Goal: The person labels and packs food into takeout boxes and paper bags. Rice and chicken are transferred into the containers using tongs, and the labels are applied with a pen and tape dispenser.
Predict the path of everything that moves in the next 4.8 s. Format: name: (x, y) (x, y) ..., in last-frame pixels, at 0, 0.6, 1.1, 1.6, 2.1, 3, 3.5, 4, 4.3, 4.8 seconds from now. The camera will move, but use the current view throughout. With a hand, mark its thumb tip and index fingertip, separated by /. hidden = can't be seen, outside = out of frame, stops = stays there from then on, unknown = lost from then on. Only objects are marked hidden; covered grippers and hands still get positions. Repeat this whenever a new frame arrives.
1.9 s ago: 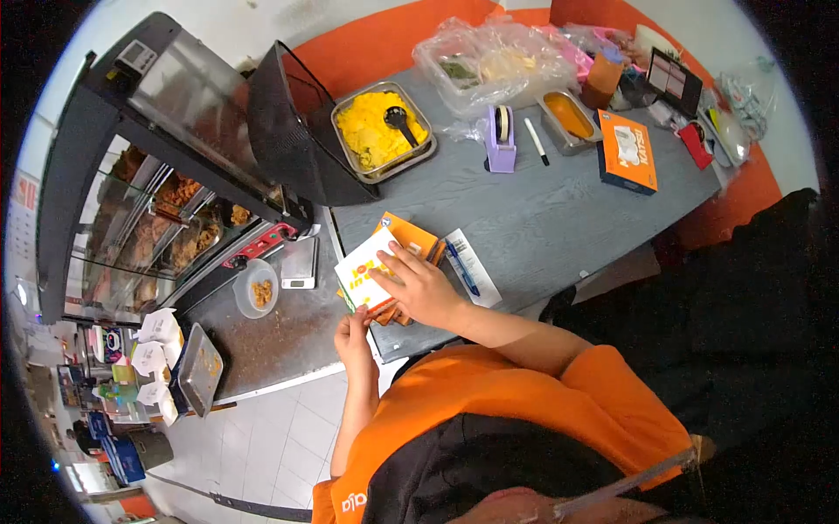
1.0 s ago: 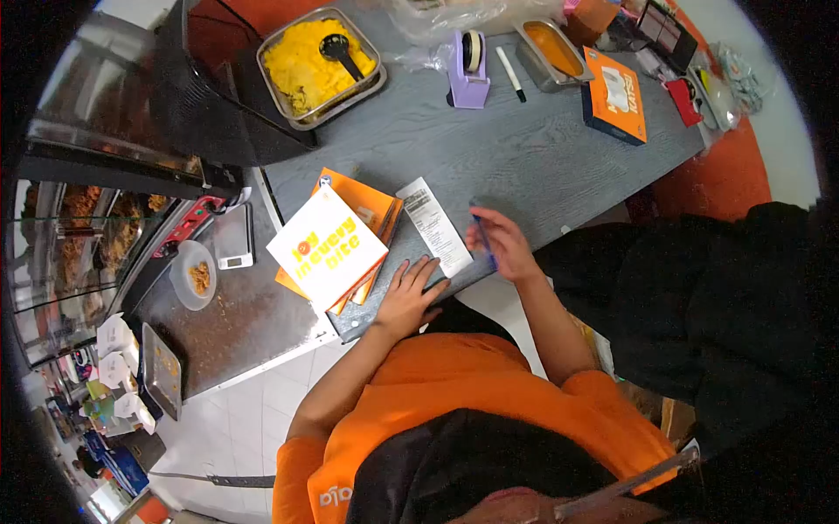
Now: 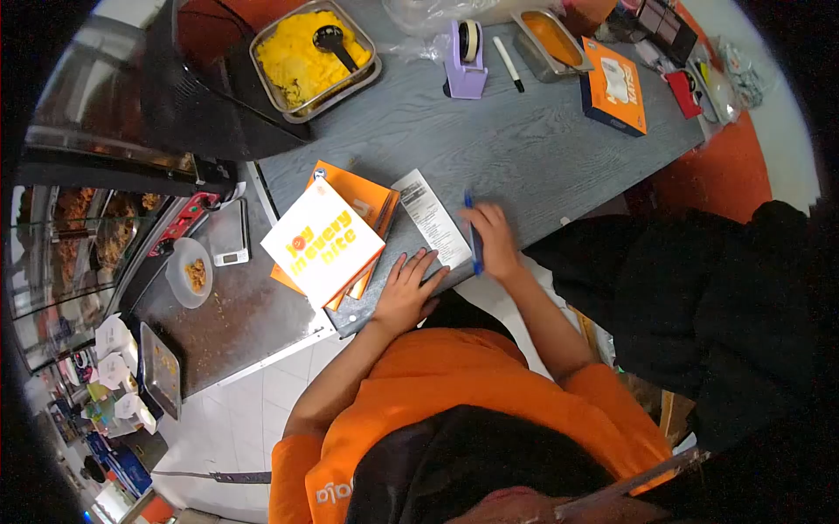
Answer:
white takeout box with yellow lettering: (323, 244) (334, 240) (358, 229) (326, 206) (301, 195) (358, 215) (325, 200) (310, 200) (311, 207) (311, 227)
blue ballpoint pen: (473, 236) (462, 206) stops
printed paper receipt: (431, 220) (447, 224) (412, 207) (363, 178) (329, 164) (361, 178) (356, 161) (338, 165) (342, 175) (342, 199)
left hand: (434, 301)/(446, 267) (338, 270)/(286, 215) (371, 232)/(332, 212) (356, 213)/(313, 193) (323, 195)/(292, 184) (346, 225)/(349, 205) (345, 204)/(316, 188) (333, 206)/(299, 197) (335, 215)/(294, 211) (333, 232)/(294, 226)
right hand: (467, 228)/(463, 216) (443, 231)/(447, 207) (405, 242)/(427, 137) (476, 54)/(479, 59) (474, 87)/(469, 93) (383, 164)/(364, 195) (470, 62)/(461, 68) (483, 84)/(485, 82) (425, 112)/(402, 106) (330, 195)/(302, 103)

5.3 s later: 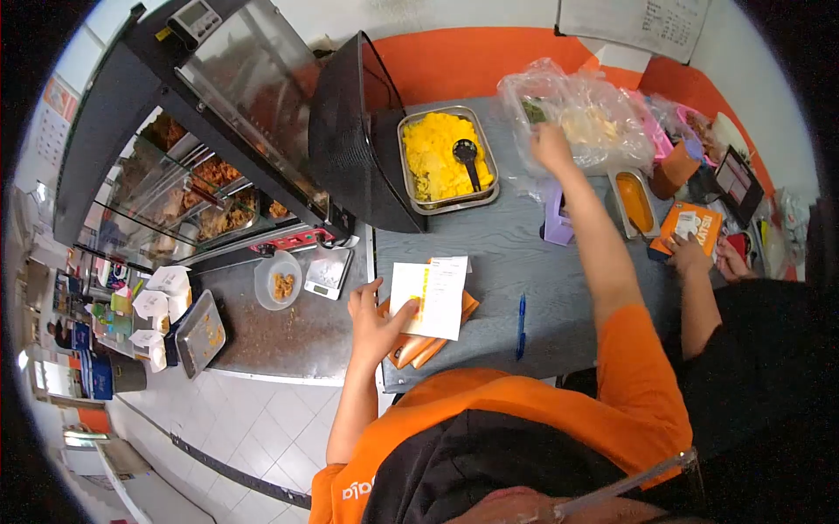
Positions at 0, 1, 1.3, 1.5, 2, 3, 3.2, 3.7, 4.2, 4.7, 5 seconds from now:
small clear packet of greens: hidden (529, 80) (325, 388) (274, 378) (185, 292) (202, 282) (200, 275) (225, 310) (497, 319) (570, 280) hidden
orange Mang Katsu box with rice and chicken: (172, 288) (172, 288) (172, 288) (172, 288) (172, 288) (193, 288) (190, 280) (212, 312) (463, 325) (555, 288) (527, 308)
left hand: (409, 306)/(380, 284) (327, 347)/(311, 339) (331, 395)/(315, 366) (269, 371)/(270, 364) (176, 292)/(173, 297) (173, 292)/(174, 294) (167, 289)/(168, 290) (174, 314)/(177, 306) (369, 328)/(366, 315) (518, 304)/(512, 304) (488, 312)/(474, 306)
right hand: (533, 135)/(533, 127) (527, 82)/(529, 71) (321, 362)/(316, 356) (276, 358)/(273, 344) (241, 367)/(239, 353) (256, 376)/(262, 362) (261, 379)/(265, 364) (407, 379)/(408, 367) (663, 255)/(661, 249) (721, 185)/(718, 180) (701, 168)/(701, 168)

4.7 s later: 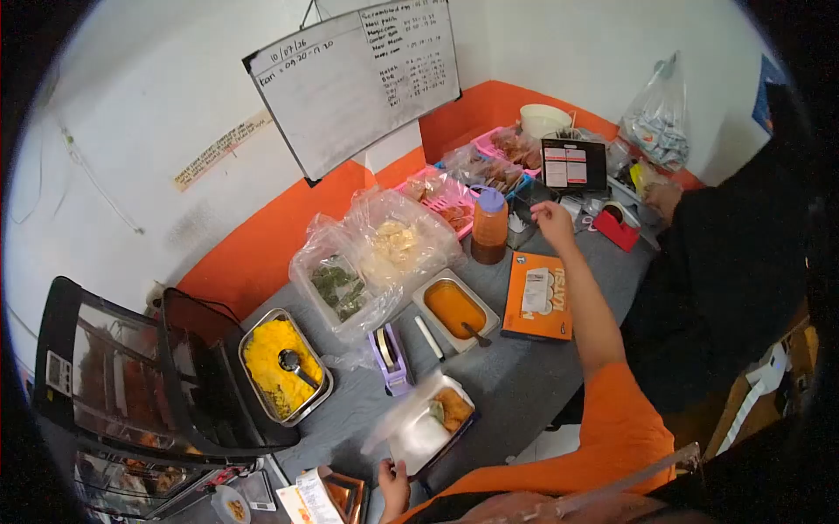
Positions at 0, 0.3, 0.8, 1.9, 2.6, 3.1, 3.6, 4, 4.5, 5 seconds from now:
blue ballpoint pen: hidden hidden hidden hidden hidden (395, 490) (401, 514) outside outside (340, 523)
orange Mang Katsu box with rice and chicken: (430, 424) (428, 441) (420, 446) (406, 444) (421, 438) (427, 431) stops
small packet of dark sauce: hidden hidden hidden hidden (510, 160) (440, 420) stops
left hand: (400, 461)/(397, 462) (391, 468)/(380, 467) (374, 424)/(361, 422) (384, 411)/(370, 398) (404, 437)/(382, 423) (400, 498)/(392, 490) outside outside/(300, 499) outside/(296, 507) outside/(297, 509)
right hand: (537, 213)/(532, 209) (519, 196)/(519, 195) (512, 180)/(512, 179) (507, 185)/(505, 180) (519, 157)/(520, 152) (431, 401)/(420, 401) (385, 505)/(378, 493) (339, 514)/(322, 512) outside (312, 516)/(320, 517)

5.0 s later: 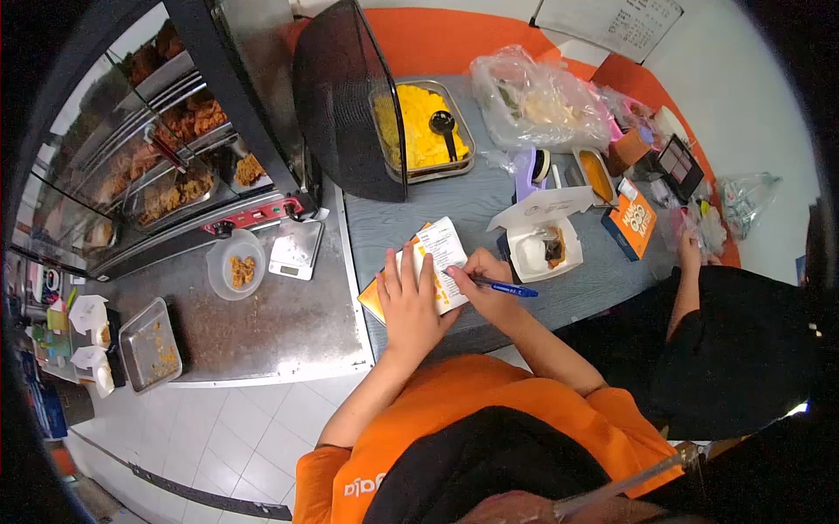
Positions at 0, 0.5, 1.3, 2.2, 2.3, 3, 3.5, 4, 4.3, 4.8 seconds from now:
blue ballpoint pen: (498, 286) (502, 277) (507, 281) (504, 292) (505, 297) (507, 305) (480, 280) (491, 277) (498, 275) (498, 275)
orange Mang Katsu box with rice and chicken: (543, 248) (543, 248) (543, 248) (543, 248) (543, 248) (543, 248) (543, 248) (536, 263) (547, 310) (561, 313)
small packet of dark sauce: (552, 249) (552, 249) (552, 249) (552, 249) (552, 249) (552, 249) (552, 249) (554, 268) (555, 316) (597, 308)
right hand: (452, 270)/(464, 274) (457, 263)/(472, 275) (471, 260)/(482, 274) (468, 268)/(481, 281) (466, 271)/(479, 284) (462, 288)/(475, 293) (481, 278)/(487, 276) (566, 292)/(573, 275) (562, 307)/(573, 293) (606, 306)/(600, 299)

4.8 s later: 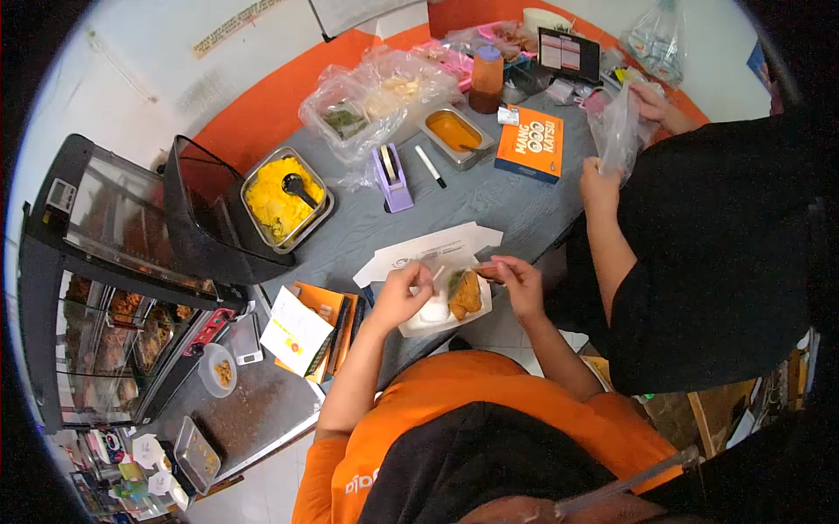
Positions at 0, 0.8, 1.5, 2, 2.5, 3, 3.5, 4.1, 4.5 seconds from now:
small clear packet of greens: (455, 282) (456, 315) (452, 313) hidden hidden hidden hidden hidden hidden
orange Mang Katsu box with rice and chicken: (444, 299) (440, 300) (439, 295) (436, 295) (432, 292) (413, 278) (413, 280) stops
small packet of dark sauce: (489, 271) (460, 295) (459, 303) hidden hidden hidden hidden hidden hidden
left hand: (424, 283)/(424, 281) (379, 307)/(369, 278) (405, 320)/(386, 294) (423, 335)/(417, 295) (422, 335)/(415, 302) (457, 302)/(429, 279) (446, 296)/(425, 265) (439, 298)/(410, 269) (437, 301)/(412, 272)
right hand: (499, 264)/(491, 259) (487, 270)/(489, 261) (471, 292)/(471, 255) (466, 324)/(450, 282) (464, 289)/(448, 271) (392, 183)/(393, 184) (420, 199)/(423, 202) (438, 280)/(433, 240) (440, 282)/(440, 242)

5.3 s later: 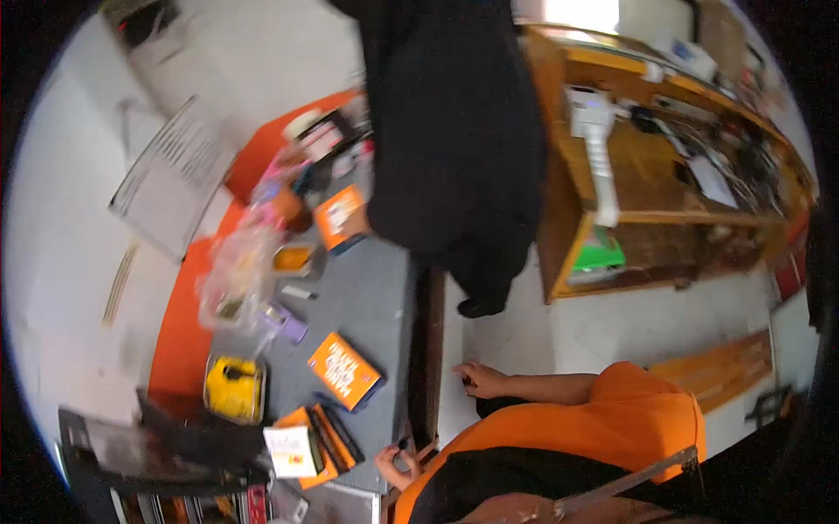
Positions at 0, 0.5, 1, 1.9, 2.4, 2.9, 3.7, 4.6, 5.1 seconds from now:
long white strip of printed labels: (600, 177) (600, 177) (600, 177) (600, 169) (601, 170) (607, 158) stops
small white printed label: hidden hidden hidden (601, 173) (604, 175) (616, 166) (620, 179) (610, 172) (611, 169)
small white printed label: hidden hidden hidden (599, 167) (601, 169) (610, 161) (619, 157) (611, 156) (628, 141)
left hand: (397, 452)/(390, 453) (565, 360)/(569, 357) (652, 270)/(653, 265) (602, 182)/(592, 175) (605, 182)/(596, 177) (614, 179)/(604, 171) (617, 173)/(603, 164) (609, 170)/(607, 166) (612, 167)/(608, 163)
right hand: (467, 389)/(454, 369) (609, 365)/(610, 352) (650, 351)/(649, 346) (615, 178)/(615, 175) (608, 173)/(609, 170) (618, 171)/(616, 166) (622, 159)/(618, 156) (614, 160)/(610, 156) (635, 146)/(632, 143)

